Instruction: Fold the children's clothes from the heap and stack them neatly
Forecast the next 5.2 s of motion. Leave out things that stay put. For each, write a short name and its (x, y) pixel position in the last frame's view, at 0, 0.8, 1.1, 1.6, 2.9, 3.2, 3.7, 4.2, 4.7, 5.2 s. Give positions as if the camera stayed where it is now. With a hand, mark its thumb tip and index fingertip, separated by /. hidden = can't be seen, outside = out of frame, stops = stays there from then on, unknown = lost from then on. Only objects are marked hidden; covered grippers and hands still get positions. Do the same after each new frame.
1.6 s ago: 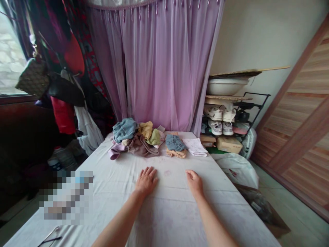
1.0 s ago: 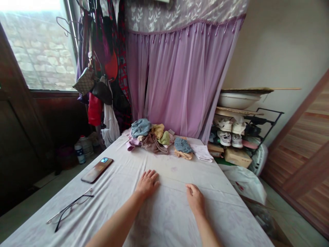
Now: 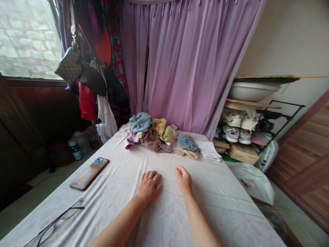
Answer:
light blue denim shorts with pink embroidery: (140, 123) (140, 123) (140, 123) (140, 123) (159, 132) (168, 148) (167, 148) (162, 158) (161, 164) (161, 172)
left hand: (161, 186)/(161, 177) (154, 158)/(154, 160) (152, 155)/(153, 158) (152, 157)/(153, 159) (140, 145)/(142, 147) (148, 149)/(147, 149) (157, 148)/(154, 150) (146, 164)/(142, 161) (145, 170)/(141, 173) (140, 172)/(141, 170)
right hand: (177, 170)/(174, 169) (185, 152)/(181, 150) (183, 140)/(181, 138) (180, 140)/(181, 139) (176, 133)/(176, 135) (194, 168)/(194, 170) (191, 178)/(188, 176) (189, 178)/(187, 173) (181, 179)/(184, 171) (192, 179)/(190, 178)

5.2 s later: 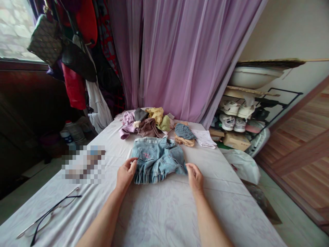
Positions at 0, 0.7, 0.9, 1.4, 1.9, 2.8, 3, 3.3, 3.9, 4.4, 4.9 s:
light blue denim shorts with pink embroidery: (157, 161) (159, 163) (159, 164) (161, 162) (160, 164) (162, 167) (162, 167) (163, 166) (163, 167) (174, 134) (174, 150)
left hand: (136, 161)/(137, 159) (167, 142)/(169, 135) (168, 142)/(169, 138) (158, 140)/(157, 142) (156, 150)/(158, 151) (157, 162)/(162, 154) (160, 156)/(163, 150) (160, 153)/(166, 143) (161, 150)/(165, 145) (166, 99)/(170, 98) (151, 164)/(157, 163)
right hand: (188, 166)/(186, 165) (176, 148)/(177, 146) (178, 147)/(179, 148) (192, 151)/(190, 147) (168, 144)/(168, 139) (180, 171)/(172, 160) (179, 167)/(172, 157) (185, 157)/(181, 148) (188, 154)/(185, 151) (197, 107)/(192, 105) (185, 164)/(178, 162)

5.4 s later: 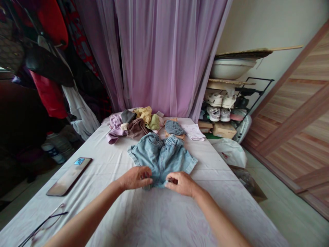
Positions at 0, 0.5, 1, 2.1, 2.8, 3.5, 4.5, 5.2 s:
light blue denim shorts with pink embroidery: (162, 158) (161, 165) (162, 158) (162, 159) (160, 157) (160, 158) (161, 162) (160, 163)
left hand: (149, 179)/(150, 177) (156, 135)/(151, 133) (148, 132)/(146, 129) (128, 153)/(125, 154) (123, 156)/(123, 158) (122, 154)/(124, 156) (128, 158)/(131, 157) (135, 162)/(136, 157)
right hand: (167, 183)/(167, 183) (173, 140)/(175, 138) (179, 137)/(181, 136) (201, 161)/(202, 158) (170, 175)/(165, 171) (163, 177)/(160, 177) (166, 156)/(162, 156) (149, 134)/(152, 135)

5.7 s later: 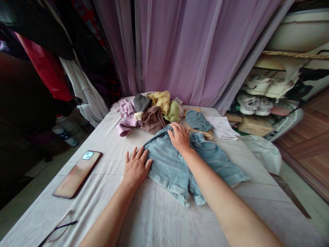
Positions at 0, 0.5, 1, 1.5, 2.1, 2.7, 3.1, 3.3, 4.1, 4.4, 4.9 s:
light blue denim shorts with pink embroidery: (185, 165) (184, 160) (186, 158) (189, 160) (175, 149) (167, 158) (164, 158) (165, 159) (166, 162) stops
left hand: (151, 159)/(149, 151) (149, 159)/(149, 152) (206, 202)/(200, 189) (210, 200)/(201, 195) (156, 154)/(169, 161) (145, 158)/(146, 148) (135, 157)/(138, 147) (135, 159)/(138, 153) (143, 157)/(140, 159) (142, 158)/(141, 157) (140, 160)/(136, 154)
right hand: (168, 131)/(169, 126) (224, 151)/(217, 147) (246, 177)/(237, 167) unknown

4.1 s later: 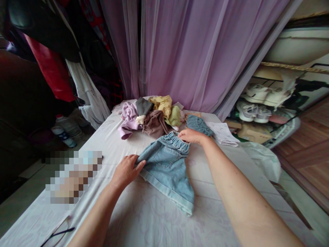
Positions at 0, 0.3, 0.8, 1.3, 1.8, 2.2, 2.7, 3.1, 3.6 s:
light blue denim shorts with pink embroidery: (167, 167) (167, 166) (165, 167) (172, 129) (184, 177) (182, 178) (185, 178) (184, 182) (183, 181)
left hand: (145, 161)/(141, 163) (143, 163)/(141, 161) (141, 164)/(136, 158) (144, 136)/(140, 130) (159, 205)/(161, 196) (157, 180)/(152, 172) (157, 189)/(156, 177) (158, 193)/(158, 181) (159, 158)/(161, 153)
right hand: (177, 139)/(178, 142) (181, 141)/(177, 143) (174, 135)/(170, 133) (209, 109)/(207, 105) (227, 194)/(220, 194) (223, 182)/(223, 174) (225, 186)/(225, 176) (216, 180)/(213, 166) (185, 185)/(182, 177)

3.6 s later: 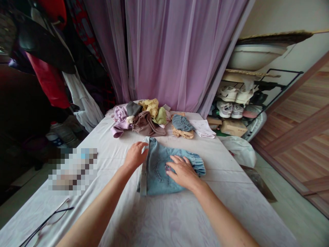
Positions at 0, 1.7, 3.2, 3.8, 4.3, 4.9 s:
right hand: (168, 169)/(165, 164) (154, 144)/(150, 142) (156, 143)/(155, 145) (160, 139)/(156, 140) (159, 143)/(157, 139) (158, 143)/(156, 139)

